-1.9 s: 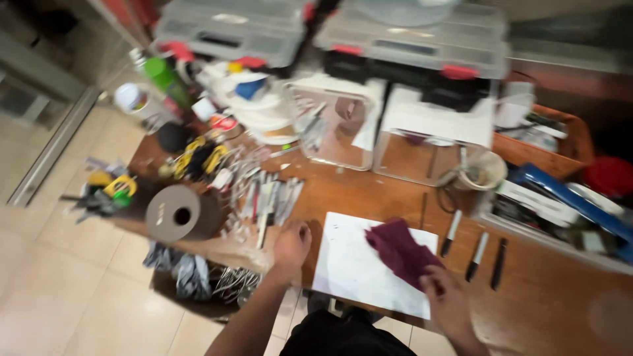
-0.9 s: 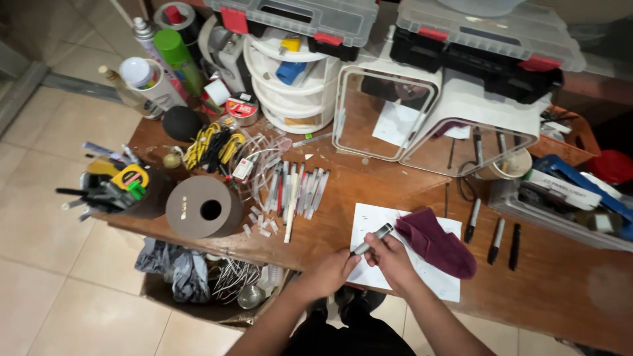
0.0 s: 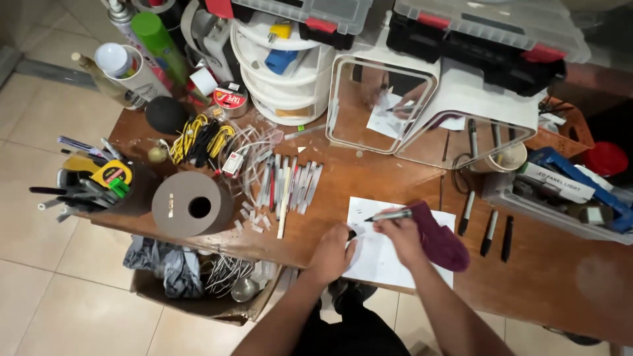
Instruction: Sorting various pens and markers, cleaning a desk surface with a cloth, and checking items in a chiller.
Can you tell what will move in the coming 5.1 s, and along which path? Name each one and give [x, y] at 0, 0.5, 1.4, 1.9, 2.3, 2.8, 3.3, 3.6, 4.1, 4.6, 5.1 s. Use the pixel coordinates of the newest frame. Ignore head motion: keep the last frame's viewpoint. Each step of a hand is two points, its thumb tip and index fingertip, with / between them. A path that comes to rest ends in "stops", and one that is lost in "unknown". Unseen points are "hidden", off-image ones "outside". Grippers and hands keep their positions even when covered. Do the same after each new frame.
grey marker with black cap: [390, 215] [381, 216] [439, 250] [500, 231] stops
slim grey pen: hidden hidden hidden hidden hidden hidden hidden hidden hidden [359, 202] [392, 218]
red pen: [272, 190] [272, 190] [272, 190] [272, 190] [272, 190] [272, 190] [267, 179] [283, 180] [299, 189] [297, 198] [297, 198]
left hand: [352, 248]/[348, 236] [348, 247]/[344, 229] [414, 264]/[400, 258] [421, 279]/[413, 270] [343, 252]/[338, 252] [277, 197]/[268, 194] [272, 192]/[268, 190] [283, 195]/[279, 191] [303, 205]/[297, 200] [344, 223]/[340, 220] [358, 257]/[353, 235]
right hand: [384, 220]/[383, 216] [370, 219]/[371, 216] [424, 252]/[420, 250] [486, 237]/[498, 234] [474, 242]/[481, 233] [375, 283]/[375, 270] [376, 278]/[378, 268] [375, 276]/[377, 267] [373, 274]/[375, 266] [371, 252]/[369, 245] [370, 224]/[371, 222]

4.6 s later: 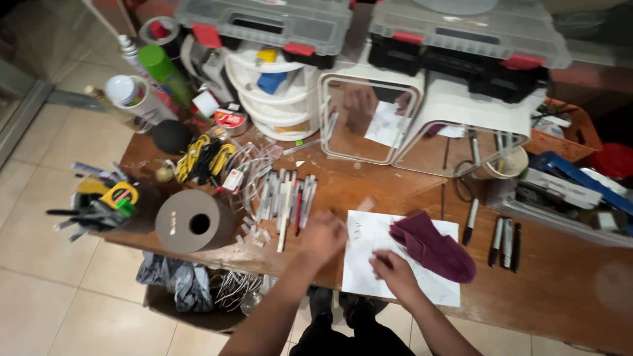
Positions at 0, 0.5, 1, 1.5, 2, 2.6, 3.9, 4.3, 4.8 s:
slim grey pen: [358, 212] [393, 227] [476, 238] [529, 251] [522, 259] stops
translucent capped pen: hidden hidden hidden hidden [332, 206] [370, 258] [399, 249] [393, 244] [400, 256]
left hand: [344, 234]/[339, 231] [358, 267]/[353, 245] [349, 251]/[346, 239] [308, 213]/[294, 200] [321, 211]/[323, 210] [365, 282]/[350, 269] [347, 268]/[339, 261] [349, 268]/[357, 257] [358, 272]/[361, 266]
right hand: [372, 262]/[372, 256] [370, 234]/[371, 232] [464, 241]/[459, 248] [520, 260]/[527, 255] [485, 264]/[486, 255] [360, 257]/[357, 264] [379, 250]/[378, 248] [380, 247]/[375, 247] [385, 258]/[379, 257]

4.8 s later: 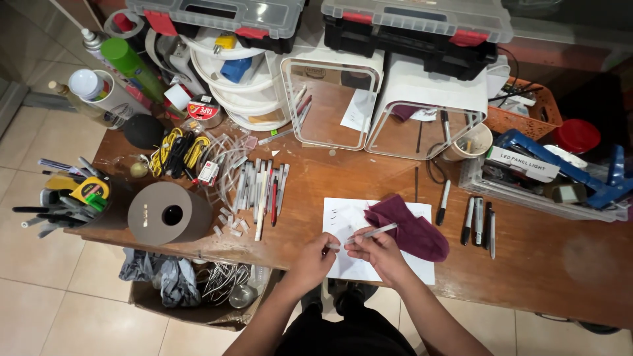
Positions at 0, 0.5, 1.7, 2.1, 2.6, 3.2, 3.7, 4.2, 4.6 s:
translucent capped pen: [372, 233] [371, 244] [503, 230] [508, 239] stops
long flat cream stick: [261, 206] [261, 206] [261, 206] [261, 206] [261, 206] [263, 195] [294, 200] [341, 203] [400, 231]
left hand: [333, 251]/[336, 245] [346, 262]/[348, 260] [385, 274]/[382, 267] [328, 244]/[323, 252] [266, 216]/[259, 205] [267, 224]/[259, 214] [275, 226]/[285, 219] [315, 236]/[325, 234] [371, 258]/[380, 263]
right hand: [359, 237]/[355, 236] [360, 249]/[355, 248] [491, 238]/[500, 231] [372, 250]/[369, 236] [304, 234]/[300, 221] [289, 211]/[283, 196] [293, 199]/[291, 205] [337, 205]/[334, 210] [394, 240]/[392, 233]

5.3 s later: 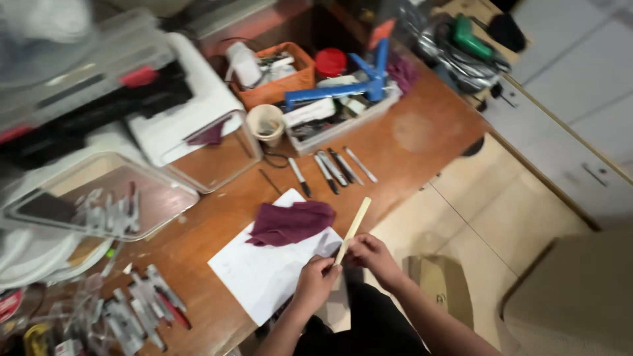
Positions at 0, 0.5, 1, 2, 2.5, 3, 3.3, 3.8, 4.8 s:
long flat cream stick: [352, 231] [395, 229] [398, 212] [428, 213] hidden hidden hidden hidden hidden
wooden desk drawer: hidden [422, 188] [435, 191] [444, 202] hidden hidden hidden hidden hidden
left hand: [340, 269]/[337, 265] [387, 262]/[379, 255] [399, 240]/[389, 236] [433, 261]/[420, 242] [400, 244]/[394, 243] [262, 312]/[260, 307] [180, 315]/[173, 315] [171, 330]/[162, 326] [216, 326]/[223, 312]
right hand: [355, 243]/[354, 247] [429, 181]/[430, 188] [452, 195]/[447, 200] [464, 215]/[466, 211] [427, 195]/[420, 188] [344, 274]/[354, 280] [275, 287]/[272, 281] [197, 291]/[186, 287] [257, 267]/[256, 263]

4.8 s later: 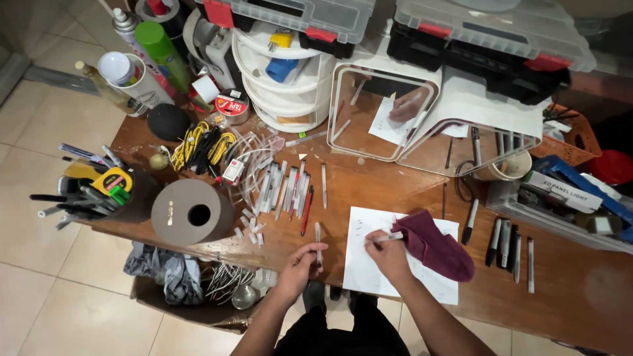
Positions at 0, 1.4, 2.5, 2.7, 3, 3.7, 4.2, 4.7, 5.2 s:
translucent capped pen: [530, 265] [530, 265] [530, 265] [530, 265] [530, 265] [530, 265] [530, 265] [515, 244] hidden
translucent gel pen: [386, 237] [384, 258] [385, 252] [386, 251] [382, 261] [441, 278] [546, 262] [514, 245] hidden
translucent white pen: [318, 245] [380, 222] stops
left hand: [312, 253]/[323, 249] [368, 267]/[367, 266] [346, 280]/[357, 272] [347, 279]/[356, 271] [352, 274]/[352, 265] [413, 281]/[418, 271] [484, 306]/[480, 287] [418, 288]/[416, 280] [386, 289]/[384, 280]
right hand: [367, 244]/[368, 241] [371, 268]/[368, 268] [366, 251]/[366, 247] [368, 253]/[369, 250] [380, 258]/[374, 259] [428, 275]/[419, 275] [533, 268]/[536, 267] [495, 246]/[517, 243] [483, 239]/[518, 235]

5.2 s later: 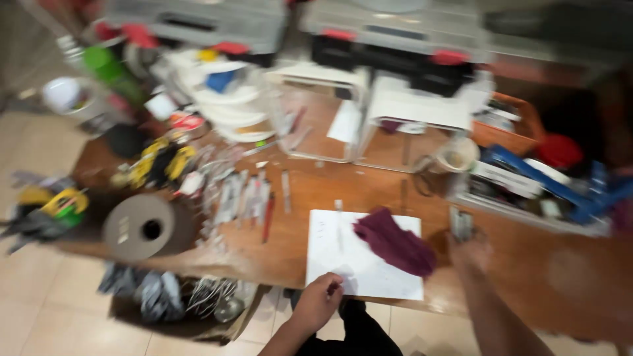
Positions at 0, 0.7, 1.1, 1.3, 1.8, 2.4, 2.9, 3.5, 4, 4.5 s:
translucent white pen: [339, 224] [339, 224] [339, 224] [339, 224] [339, 224] [338, 220] [316, 258] [251, 343] outside outside
translucent ballpoint pen: hidden [211, 205] [263, 224] [329, 238] [349, 242] [368, 242] [322, 255] [261, 343] outside outside
left hand: [340, 289]/[339, 281] [221, 217]/[216, 207] [252, 245]/[248, 238] [276, 265]/[273, 258] [298, 284]/[298, 274] [342, 230]/[332, 226] [315, 261]/[318, 260] [255, 342]/[260, 336] outside outside
right hand: [445, 233]/[479, 226] [298, 250]/[296, 235] [277, 248]/[278, 241] [314, 247]/[313, 244] [330, 247]/[332, 244] [359, 248]/[360, 249] [318, 266]/[315, 259] [264, 352]/[257, 338] outside outside

